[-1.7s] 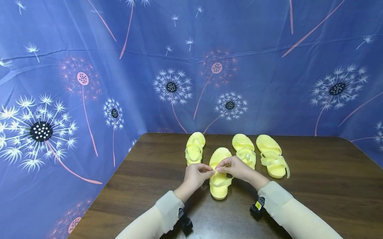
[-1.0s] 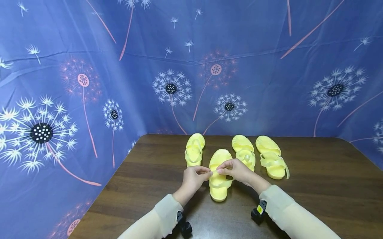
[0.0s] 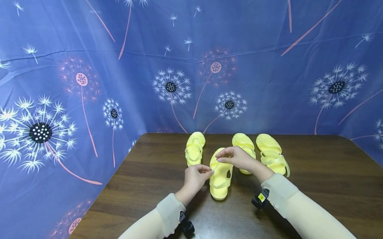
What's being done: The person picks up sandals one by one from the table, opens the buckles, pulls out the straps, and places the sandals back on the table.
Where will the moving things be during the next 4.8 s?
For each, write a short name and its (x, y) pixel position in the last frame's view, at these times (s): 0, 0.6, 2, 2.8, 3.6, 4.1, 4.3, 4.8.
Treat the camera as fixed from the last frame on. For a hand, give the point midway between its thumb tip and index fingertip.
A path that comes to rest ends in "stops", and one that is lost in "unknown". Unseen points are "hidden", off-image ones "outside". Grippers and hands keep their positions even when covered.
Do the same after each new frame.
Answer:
right hand: (221, 160) (216, 171) (223, 171) (224, 172) (225, 175) (219, 171) (218, 173) (218, 174)

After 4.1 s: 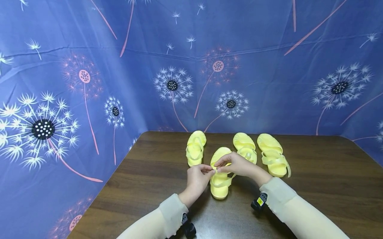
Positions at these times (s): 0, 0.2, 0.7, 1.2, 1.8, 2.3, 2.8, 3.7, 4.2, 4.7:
left hand: (218, 172) (218, 172) (218, 172) (216, 172) (216, 172) (215, 171) (214, 171) (216, 180) (217, 180) (218, 177)
right hand: (220, 170) (219, 172) (219, 173) (227, 167) (229, 157) (238, 155) (243, 159) (232, 182) (230, 183) (230, 179)

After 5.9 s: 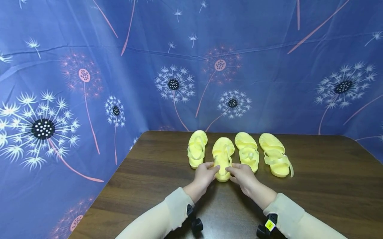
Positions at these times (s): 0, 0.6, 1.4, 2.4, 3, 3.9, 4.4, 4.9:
yellow sandal: (223, 159) (222, 157) (221, 153) stops
left hand: (221, 166) (220, 163) (219, 160) (217, 157) (222, 149) (243, 151) (248, 152) (251, 154)
right hand: (233, 168) (232, 166) (231, 162) (231, 160) (236, 151) (257, 141) (264, 146) (264, 153)

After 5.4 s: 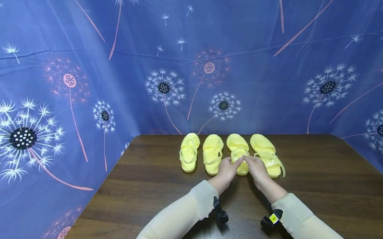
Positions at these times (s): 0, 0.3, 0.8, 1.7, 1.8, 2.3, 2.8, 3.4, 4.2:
yellow sandal: (239, 154) (239, 154) (238, 157) (239, 164) (240, 165) (240, 169) (242, 172) (243, 176) (243, 177)
left hand: (242, 159) (242, 160) (241, 164) (243, 173) (243, 174) (245, 179) (247, 184) (248, 189) (247, 172)
right hand: (251, 158) (251, 159) (250, 162) (252, 171) (253, 172) unknown

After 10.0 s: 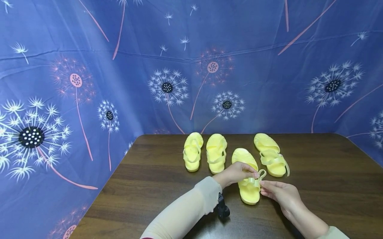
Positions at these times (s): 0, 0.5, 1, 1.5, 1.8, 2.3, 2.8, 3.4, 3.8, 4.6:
left hand: (263, 177) (263, 178) (263, 178) (263, 177) (263, 177) (263, 176) (261, 174) (260, 174) (260, 174) (255, 170)
right hand: (264, 186) (263, 183) (266, 179) (268, 176) (268, 177) (262, 178) stops

